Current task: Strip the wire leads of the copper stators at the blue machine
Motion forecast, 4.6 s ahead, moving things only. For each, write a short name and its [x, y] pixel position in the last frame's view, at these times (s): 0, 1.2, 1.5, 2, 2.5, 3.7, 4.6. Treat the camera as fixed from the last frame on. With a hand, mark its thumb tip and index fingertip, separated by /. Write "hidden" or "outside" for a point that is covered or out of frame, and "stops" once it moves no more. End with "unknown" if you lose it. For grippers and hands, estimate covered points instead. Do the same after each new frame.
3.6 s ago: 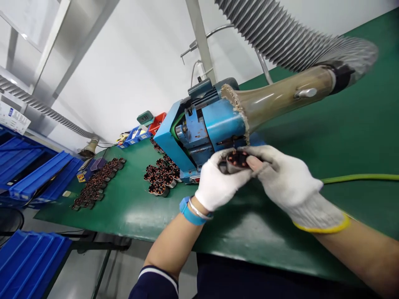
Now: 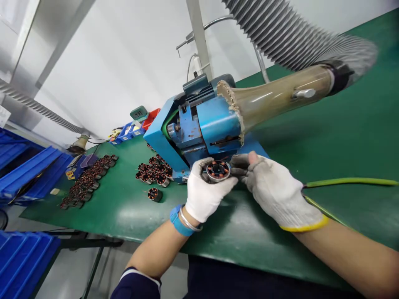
copper-wound stator: [218, 171] [229, 149] [223, 173] [227, 167] [233, 148] [228, 177] [226, 153]
left hand: [239, 179]/[214, 162] [241, 160]/[225, 150] [240, 188]/[221, 157] [246, 182]/[220, 159] [252, 161]/[226, 149] [245, 185]/[222, 165] [247, 159]/[227, 146]
right hand: [241, 152]/[231, 162] [223, 156]/[227, 151] [221, 181]/[219, 165] [223, 174]/[226, 158] [224, 157]/[234, 145] [246, 147]/[251, 154] [228, 153]/[221, 142]

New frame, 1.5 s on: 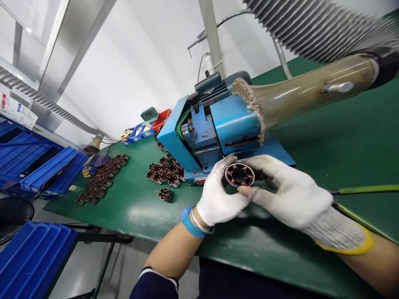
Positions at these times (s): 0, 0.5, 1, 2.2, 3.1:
copper-wound stator: [239, 175] [243, 169] [250, 149] [244, 179] [243, 154]
left hand: [258, 192]/[236, 159] [266, 185]/[235, 161] [273, 163]/[242, 150] [264, 188]/[237, 167] [266, 160]/[243, 146]
right hand: [237, 184]/[235, 167] [239, 177]/[241, 160] [240, 158]/[251, 146] [266, 148]/[270, 155] [245, 154]/[237, 143]

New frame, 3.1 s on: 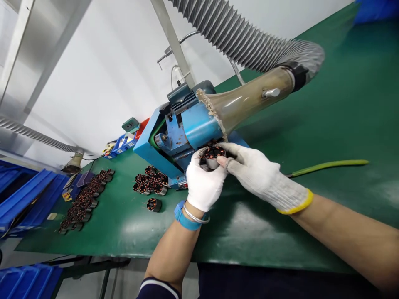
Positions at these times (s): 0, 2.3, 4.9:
copper-wound stator: [214, 155] [216, 167] hidden
copper-wound stator: [154, 204] [154, 204] [202, 189]
left hand: [233, 158]/[214, 148] [235, 171]/[212, 156] [219, 191]/[202, 180]
right hand: [215, 155]/[208, 146] [214, 169]/[213, 155] [214, 181]/[221, 189]

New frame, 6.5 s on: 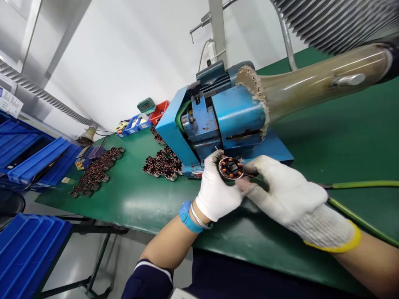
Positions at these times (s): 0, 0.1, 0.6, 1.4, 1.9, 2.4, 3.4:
copper-wound stator: [231, 169] [234, 171] [241, 176] [242, 158] [239, 146] [243, 168] [238, 171]
left hand: [247, 177]/[225, 156] [250, 180]/[228, 158] [255, 186]/[239, 162] [264, 167]/[237, 147] [262, 157]/[239, 140] [262, 181]/[240, 157] [260, 177]/[237, 161]
right hand: [235, 178]/[241, 175] [255, 162]/[257, 172] [253, 151]/[263, 157] [237, 160]/[234, 149] [239, 147]/[233, 143] [240, 172]/[240, 156] [269, 143]/[271, 147]

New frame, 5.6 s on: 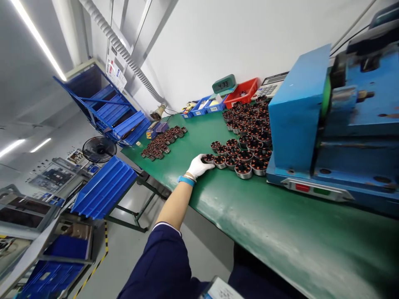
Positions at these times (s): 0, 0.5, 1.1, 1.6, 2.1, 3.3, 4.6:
copper-wound stator: [208, 159] [194, 153] [321, 196] outside outside outside outside
left hand: [215, 168]/[210, 157] [198, 150]/[195, 149] [356, 218]/[316, 176] outside outside outside outside

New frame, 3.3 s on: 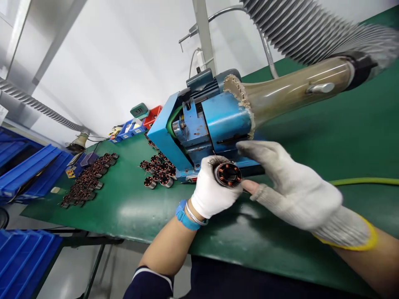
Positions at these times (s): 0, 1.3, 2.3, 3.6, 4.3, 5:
copper-wound stator: [228, 174] [233, 172] [232, 151] [228, 165] [231, 152] [232, 176]
left hand: [246, 184]/[224, 163] [256, 178]/[229, 161] [255, 151]/[230, 147] [264, 169]/[224, 159] [263, 150]/[227, 146] [254, 181]/[228, 163]
right hand: [240, 180]/[233, 147] [252, 146]/[255, 149] [234, 153]/[228, 148] [232, 168]/[233, 156] [234, 154]/[234, 145] [253, 151]/[254, 151]

